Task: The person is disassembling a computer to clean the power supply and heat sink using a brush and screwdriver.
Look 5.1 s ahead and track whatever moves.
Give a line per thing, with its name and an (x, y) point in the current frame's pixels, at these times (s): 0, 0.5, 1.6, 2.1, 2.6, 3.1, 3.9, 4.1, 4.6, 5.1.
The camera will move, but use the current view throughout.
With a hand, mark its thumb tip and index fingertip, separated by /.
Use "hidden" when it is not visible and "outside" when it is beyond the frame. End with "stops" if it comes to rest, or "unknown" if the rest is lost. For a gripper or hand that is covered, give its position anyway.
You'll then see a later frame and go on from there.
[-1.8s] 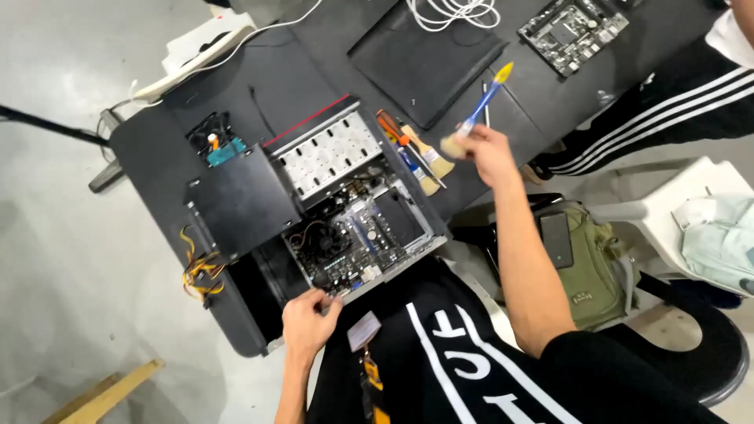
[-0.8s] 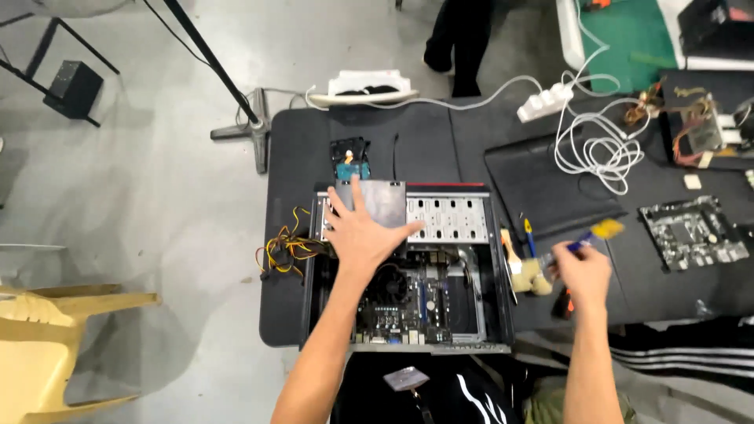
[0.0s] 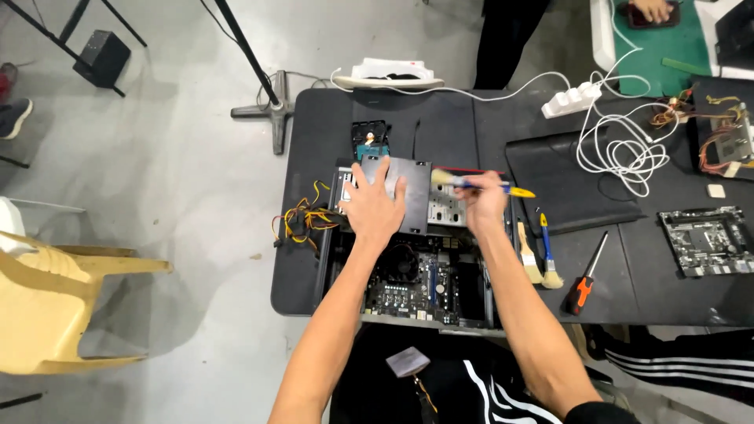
blue and yellow paintbrush: (481, 184) (500, 177) (471, 140) (469, 178) (470, 192) (462, 211) (466, 222) (477, 201) (476, 183) (470, 194)
left hand: (401, 179)/(383, 162) (403, 178)/(368, 146) (369, 182)/(353, 179) (383, 177)/(354, 173) (376, 174)/(350, 173) (374, 174)/(346, 172) (377, 170)/(350, 170) (382, 175)/(352, 177) (389, 171)/(380, 156) (391, 169)/(381, 156)
right hand: (470, 181)/(477, 187) (483, 173)/(484, 176) (463, 146)/(471, 146) (449, 174)/(452, 177) (444, 189)/(454, 195) (446, 210)/(452, 213) (448, 224)/(454, 228) (456, 197)/(459, 198) (463, 180)/(463, 187) (450, 193)/(450, 192)

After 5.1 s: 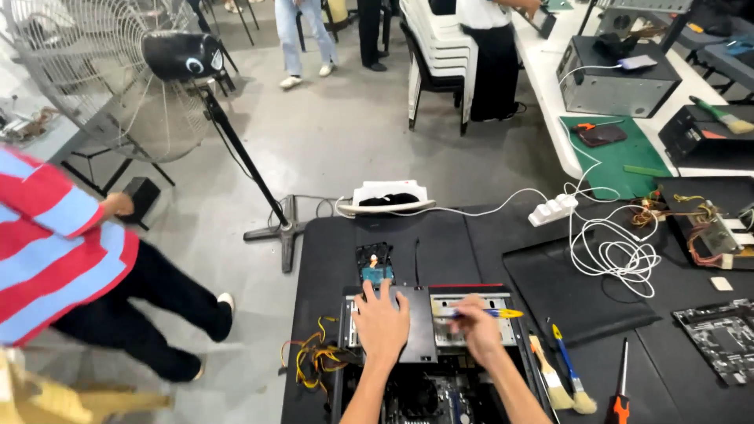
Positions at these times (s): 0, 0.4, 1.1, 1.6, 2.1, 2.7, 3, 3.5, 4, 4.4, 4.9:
blue and yellow paintbrush: (476, 313) (482, 315) (478, 311) (452, 320) (488, 334) (502, 375) (498, 361) (498, 359) (508, 360) (534, 330) (435, 270)
black power supply unit with cables: (398, 324) (395, 325) (397, 322) (398, 323) (424, 307) (426, 321) (426, 316) (430, 313) (443, 307) (440, 308) (435, 310)
left hand: (398, 294)/(387, 281) (404, 298)/(388, 292) (409, 296)/(387, 289) (386, 302)/(369, 303) (397, 324)/(386, 302) (397, 376)/(391, 348) (407, 360)/(389, 339) (415, 357)/(403, 338) (415, 349)/(411, 330) (411, 340)/(386, 314) (465, 337)/(404, 275)
right hand: (458, 310)/(458, 309) (470, 305)/(480, 312) (463, 306)/(456, 303) (430, 289)/(434, 325) (458, 315)/(457, 294) (474, 357)/(467, 340) (474, 353)/(466, 338) (476, 348)/(471, 326) (487, 348)/(486, 324) (531, 299)/(501, 307) (423, 252)/(424, 274)

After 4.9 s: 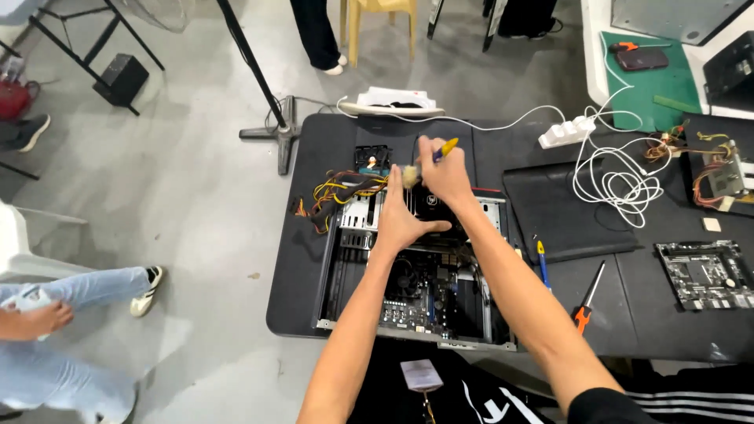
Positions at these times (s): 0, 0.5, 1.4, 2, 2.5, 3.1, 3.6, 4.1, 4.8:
blue and yellow paintbrush: (430, 161) (443, 172) (443, 196) (464, 186) (434, 201) (448, 193) (422, 176) (476, 191) (382, 241)
left hand: (450, 231)/(397, 167) (450, 230)/(397, 167) (451, 232)/(424, 178) (434, 253)/(422, 174) (432, 248)/(423, 177) (434, 247)/(394, 178) (434, 242)/(398, 192) (379, 224)/(369, 201) (374, 205)/(376, 205)
right hand: (420, 140)/(418, 165) (431, 159)/(437, 174) (429, 205)/(438, 211) (453, 165)/(463, 181) (419, 199)/(431, 208) (429, 175)/(438, 191) (406, 165)/(411, 180) (456, 167)/(450, 189) (405, 282)/(400, 269)

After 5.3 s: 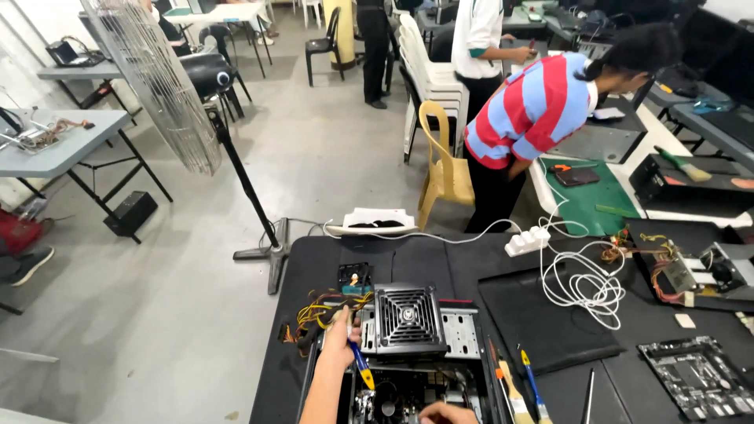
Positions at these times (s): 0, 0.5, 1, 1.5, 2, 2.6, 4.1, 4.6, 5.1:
blue and yellow paintbrush: (356, 351) (384, 377) (429, 318) (441, 284) (449, 288) (434, 302) (434, 323) (414, 273) (393, 306)
left hand: (348, 304)/(351, 315) (367, 341)/(366, 341) (393, 316)/(407, 320) (434, 339)/(396, 293) (431, 342)/(395, 295) (409, 320)/(410, 302) (368, 302)/(348, 277) (366, 303)/(373, 296) (367, 304)/(372, 297)

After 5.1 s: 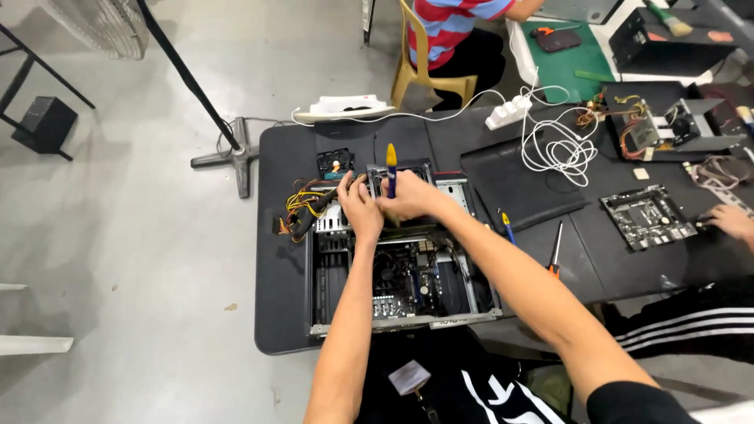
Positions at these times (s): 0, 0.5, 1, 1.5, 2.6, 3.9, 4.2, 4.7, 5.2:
blue and yellow paintbrush: (391, 183) (440, 189) (529, 158) (484, 137) (455, 139) (354, 179) (358, 203) (429, 207) (412, 209)
left hand: (363, 185)/(366, 177) (373, 176)/(368, 178) (383, 171)/(364, 165) (404, 171)/(388, 158) (370, 192)/(373, 171) (296, 183)/(320, 182) (306, 185)/(314, 178) (337, 196)/(331, 201) (345, 186)/(345, 189)
right hand: (377, 194)/(390, 196) (421, 191)/(434, 196) (491, 146)/(489, 156) (461, 144)/(459, 145) (433, 148)/(438, 152) (347, 172)/(341, 174) (340, 187)/(341, 187) (414, 200)/(407, 192) (409, 206)/(386, 196)

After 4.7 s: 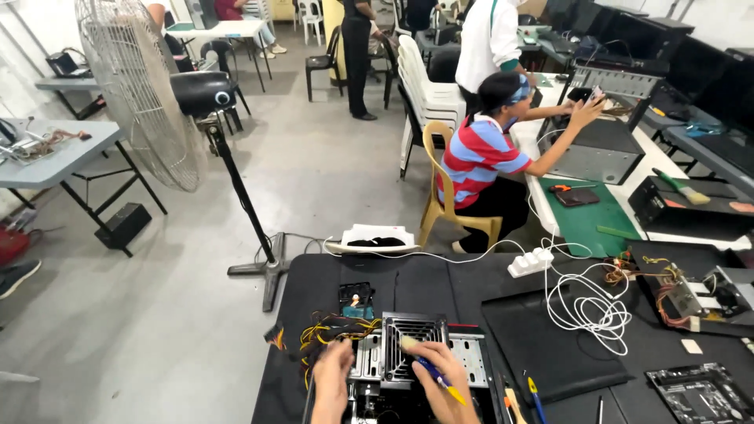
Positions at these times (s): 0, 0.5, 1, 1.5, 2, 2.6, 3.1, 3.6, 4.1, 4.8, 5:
blue and yellow paintbrush: (432, 371) (417, 366) (416, 371) (432, 335) (394, 326) (376, 352) (360, 359) (398, 317) (375, 323) (372, 350) (438, 334)
left hand: (345, 340)/(339, 343) (356, 328)/(356, 330) (321, 327)/(322, 305) (339, 316)/(348, 288) (306, 311)/(354, 286) (309, 305)/(333, 275) (313, 307)/(328, 277) (273, 329)/(287, 328) (323, 357)/(305, 333) (359, 353)/(360, 334) (365, 349)/(361, 323)
right hand: (417, 361)/(411, 350) (414, 362)/(392, 348) (412, 361)/(394, 352) (427, 317)/(396, 312) (370, 311)/(369, 325) (361, 339)/(358, 351) (350, 347)/(353, 359) (382, 326)/(381, 314) (366, 319)/(365, 320) (364, 355)/(366, 353) (424, 330)/(425, 336)

